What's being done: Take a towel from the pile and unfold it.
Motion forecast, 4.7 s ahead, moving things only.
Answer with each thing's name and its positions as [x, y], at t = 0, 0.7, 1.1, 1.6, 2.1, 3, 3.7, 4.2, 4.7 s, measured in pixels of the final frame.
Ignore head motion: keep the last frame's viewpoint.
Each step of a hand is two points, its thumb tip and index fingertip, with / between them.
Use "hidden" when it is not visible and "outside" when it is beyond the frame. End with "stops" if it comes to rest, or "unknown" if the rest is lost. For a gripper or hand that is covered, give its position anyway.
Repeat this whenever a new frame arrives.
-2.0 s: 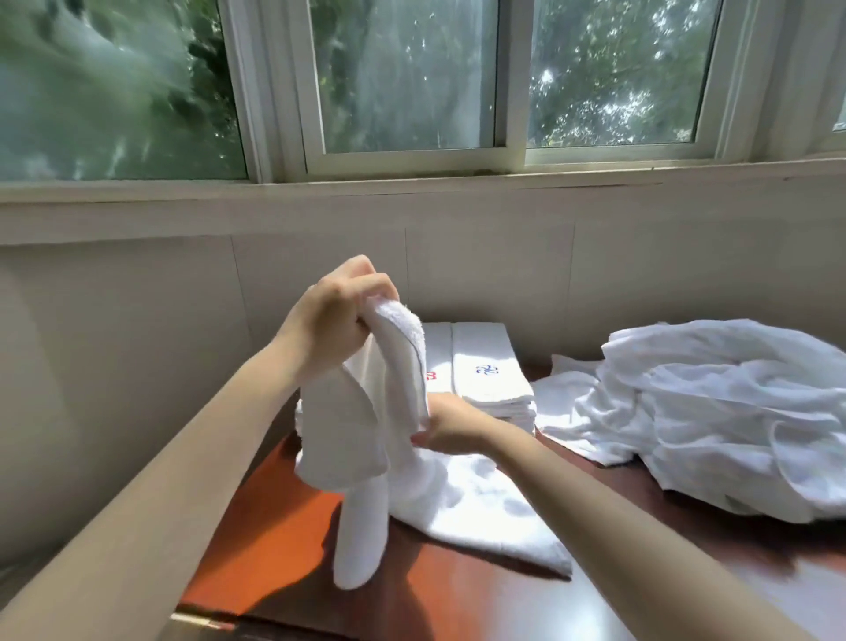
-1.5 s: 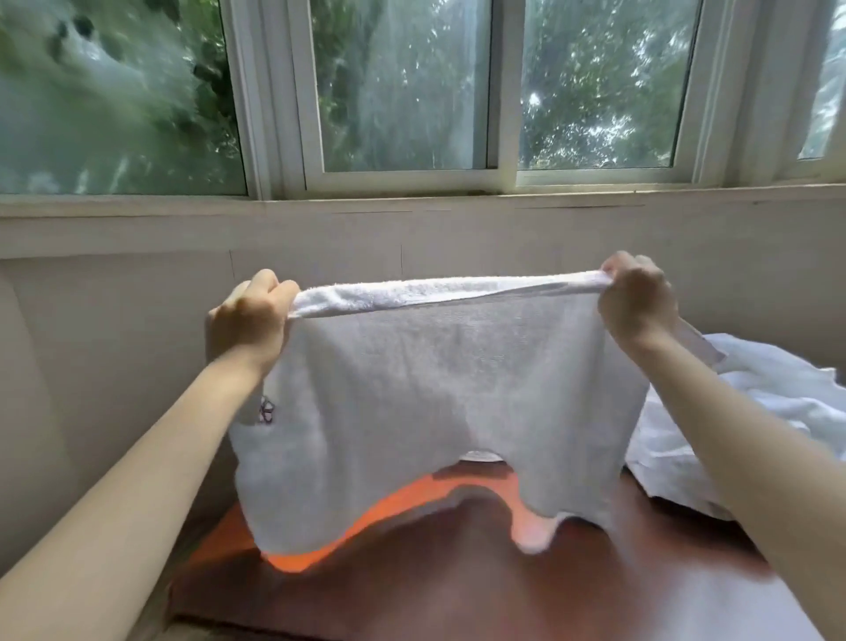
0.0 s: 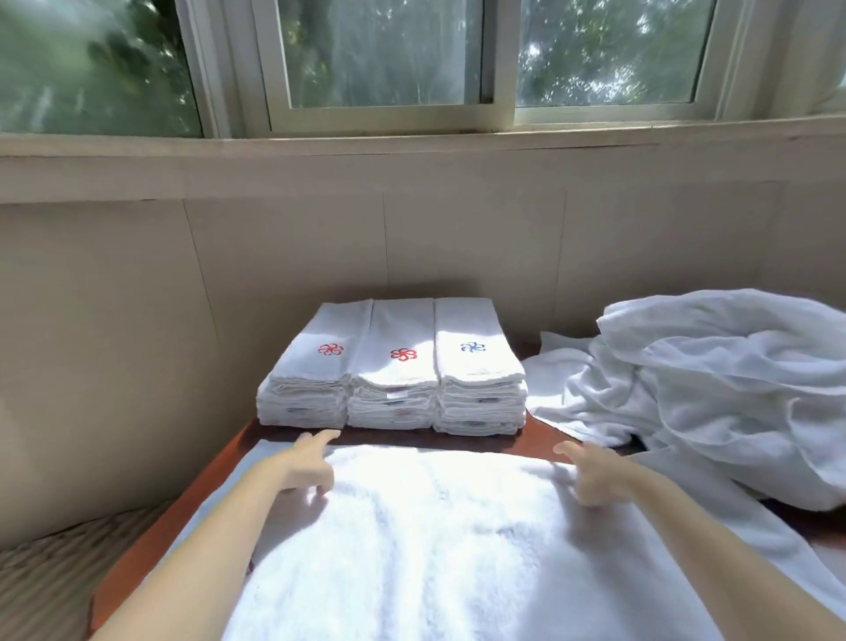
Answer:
white towel with red flower emblem: [456, 542] [480, 371] [489, 599] [506, 606] [474, 591] [495, 583] [533, 592] [525, 560] [503, 578]
left hand: [318, 487]/[336, 435] [261, 336]/[253, 325] [334, 548]/[339, 519] [286, 510]/[273, 515] [310, 493]/[298, 483] [235, 541]/[260, 536] [505, 509]/[508, 508] [643, 570]/[655, 560] [633, 586]/[667, 585]
right hand: [568, 474]/[562, 454] [717, 294]/[708, 283] [605, 552]/[600, 540] [574, 527]/[575, 526] [571, 504]/[592, 498] [605, 506]/[609, 506] [722, 552]/[706, 505] [814, 556]/[801, 547] [826, 544]/[819, 530]

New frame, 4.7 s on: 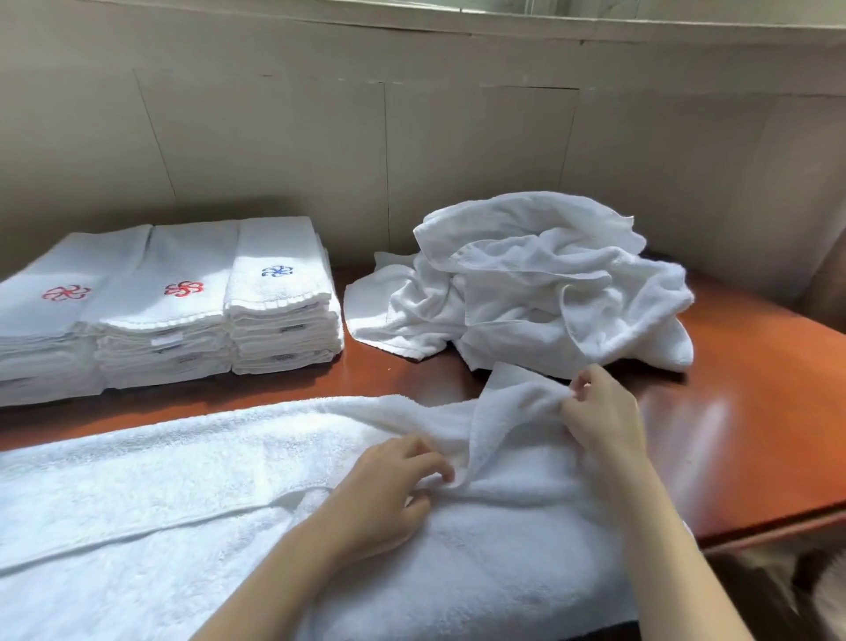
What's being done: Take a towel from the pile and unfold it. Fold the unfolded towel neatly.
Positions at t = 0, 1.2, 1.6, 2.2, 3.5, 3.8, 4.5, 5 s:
white towel with red flower emblem: [297, 515] [330, 518] [316, 524] [327, 509] [304, 433] [298, 432] [294, 444] [275, 477]
left hand: [424, 485]/[454, 474] [289, 458]/[269, 416] [205, 456]/[177, 426] [99, 487]/[83, 455] outside outside [357, 409]/[357, 395] [351, 423]/[363, 423]
right hand: [578, 403]/[574, 393] [617, 412]/[610, 387] [391, 422]/[408, 396] [410, 404]/[412, 404] [335, 373]/[355, 388] [338, 366]/[354, 382] [462, 406]/[466, 396] [598, 452]/[585, 452]

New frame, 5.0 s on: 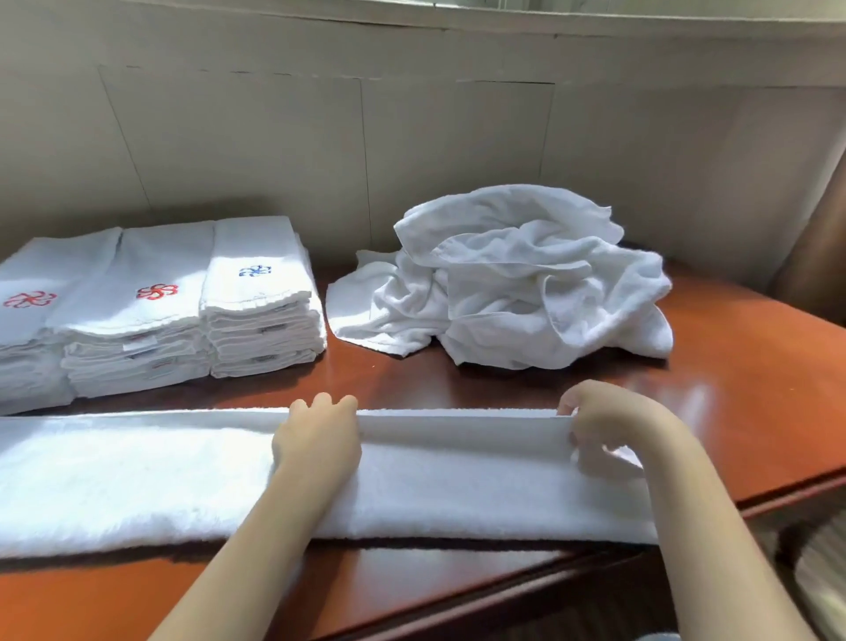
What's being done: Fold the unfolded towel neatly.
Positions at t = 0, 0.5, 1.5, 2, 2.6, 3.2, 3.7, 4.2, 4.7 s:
white towel with red flower emblem: [258, 478] [263, 471] [330, 456] [338, 459] [394, 454] [465, 449] [499, 446] [475, 450] [470, 445]
left hand: [336, 420]/[348, 420] [343, 397]/[342, 403] outside outside [217, 390]/[239, 379] [365, 428]/[318, 382] [406, 413]/[353, 377] [384, 470]/[382, 430] [401, 410]/[347, 373]
right hand: [584, 438]/[571, 439] [617, 410]/[608, 403] [247, 488]/[264, 419] [289, 440]/[292, 405] [387, 391]/[409, 380] [580, 397]/[586, 381] [625, 406]/[621, 396] [638, 386]/[648, 383] [529, 420]/[530, 406]

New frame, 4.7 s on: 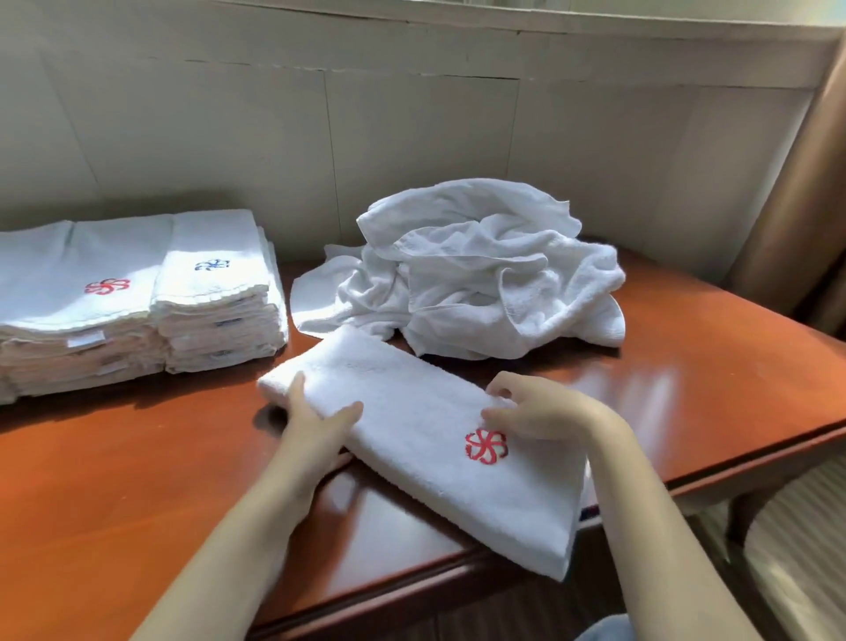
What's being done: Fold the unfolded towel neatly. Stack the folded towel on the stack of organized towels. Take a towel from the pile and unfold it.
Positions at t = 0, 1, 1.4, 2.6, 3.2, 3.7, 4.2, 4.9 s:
white towel with red flower emblem: [430, 436] [247, 327] [105, 256] [87, 260] [94, 258] stops
white towel with red flower emblem: hidden hidden hidden hidden [473, 236] [507, 267] [510, 274] [423, 389]
left hand: [355, 403]/[303, 368] [102, 261]/[83, 170] [21, 257]/[24, 272] [51, 315]/[92, 310] [320, 307]/[347, 308] [456, 312]/[457, 306] [413, 317]/[417, 319] [262, 393]/[276, 395]
right hand: [482, 410]/[485, 396] [249, 273]/[234, 211] [146, 235]/[146, 216] [123, 311]/[113, 282] [469, 259]/[457, 260] [518, 297]/[510, 284] [499, 305]/[511, 313] [310, 442]/[308, 456]

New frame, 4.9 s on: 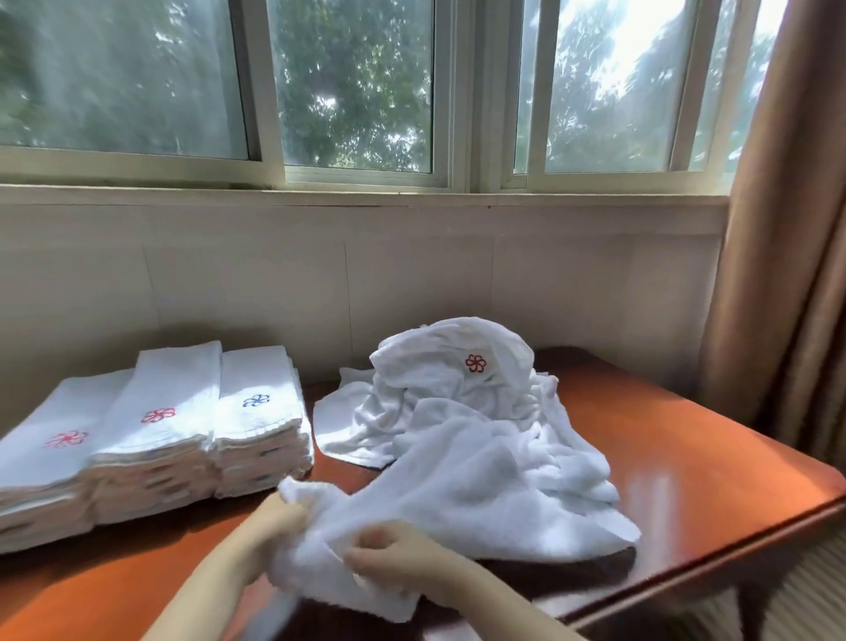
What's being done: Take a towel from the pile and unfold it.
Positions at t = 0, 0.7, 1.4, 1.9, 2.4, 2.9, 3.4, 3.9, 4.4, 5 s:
white towel with red flower emblem: [430, 509] [317, 579] [311, 583] [317, 562] [282, 584] [226, 581] [134, 367] [179, 639] outside outside
crumpled white towel: hidden [482, 492] [536, 461] [590, 442] [538, 462] stops
left hand: [304, 516]/[312, 517] [295, 556]/[334, 511] [170, 568]/[176, 555] [348, 545]/[353, 507] outside/[223, 619] outside outside outside outside outside
right hand: [347, 558]/[347, 569] [378, 594]/[386, 603] [504, 479]/[518, 455] [503, 453]/[519, 441] outside/[305, 608] [395, 545]/[389, 544] [417, 252]/[407, 241] [417, 558]/[391, 564] [387, 569]/[402, 589] [324, 491]/[313, 488]

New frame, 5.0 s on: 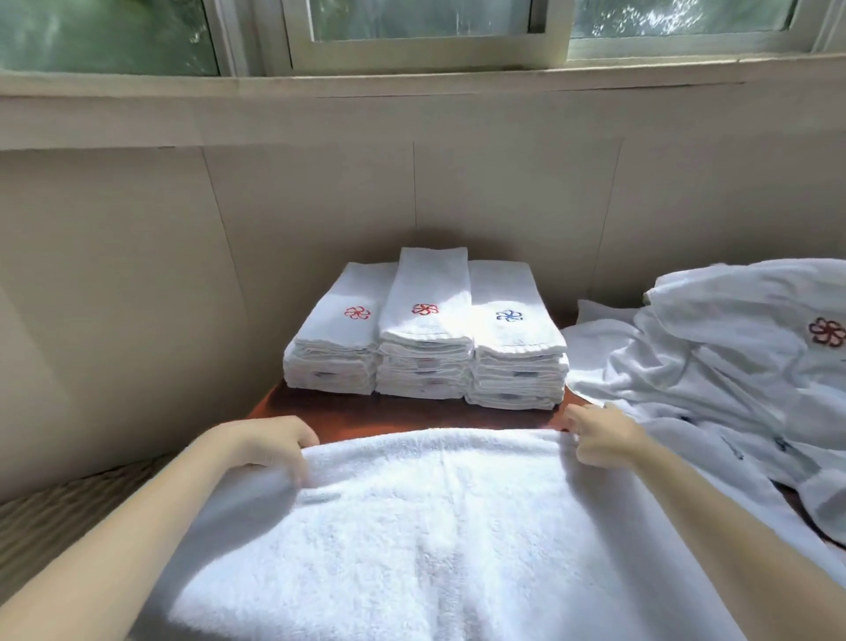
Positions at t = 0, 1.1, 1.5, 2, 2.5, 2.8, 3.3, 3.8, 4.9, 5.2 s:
white towel with red flower emblem: [456, 535] [480, 522] [489, 566] [493, 550] [473, 527] [483, 532] [555, 535] [561, 559] [522, 546] [503, 560]
left hand: [299, 485]/[306, 474] [258, 398]/[270, 395] [250, 482]/[235, 491] [258, 488]/[273, 445] [382, 470]/[387, 448] [654, 494]/[623, 453] [697, 482]/[724, 502] [765, 613]/[794, 585] [674, 572]/[700, 534] outside/[625, 590]
right hand: [579, 435]/[561, 426] [636, 407]/[634, 416] [671, 460]/[677, 471] [614, 504]/[617, 490] [673, 507]/[656, 464] [756, 519]/[761, 546] [795, 484]/[773, 496] [785, 533]/[792, 497] outside/[832, 475] [744, 513]/[742, 461]

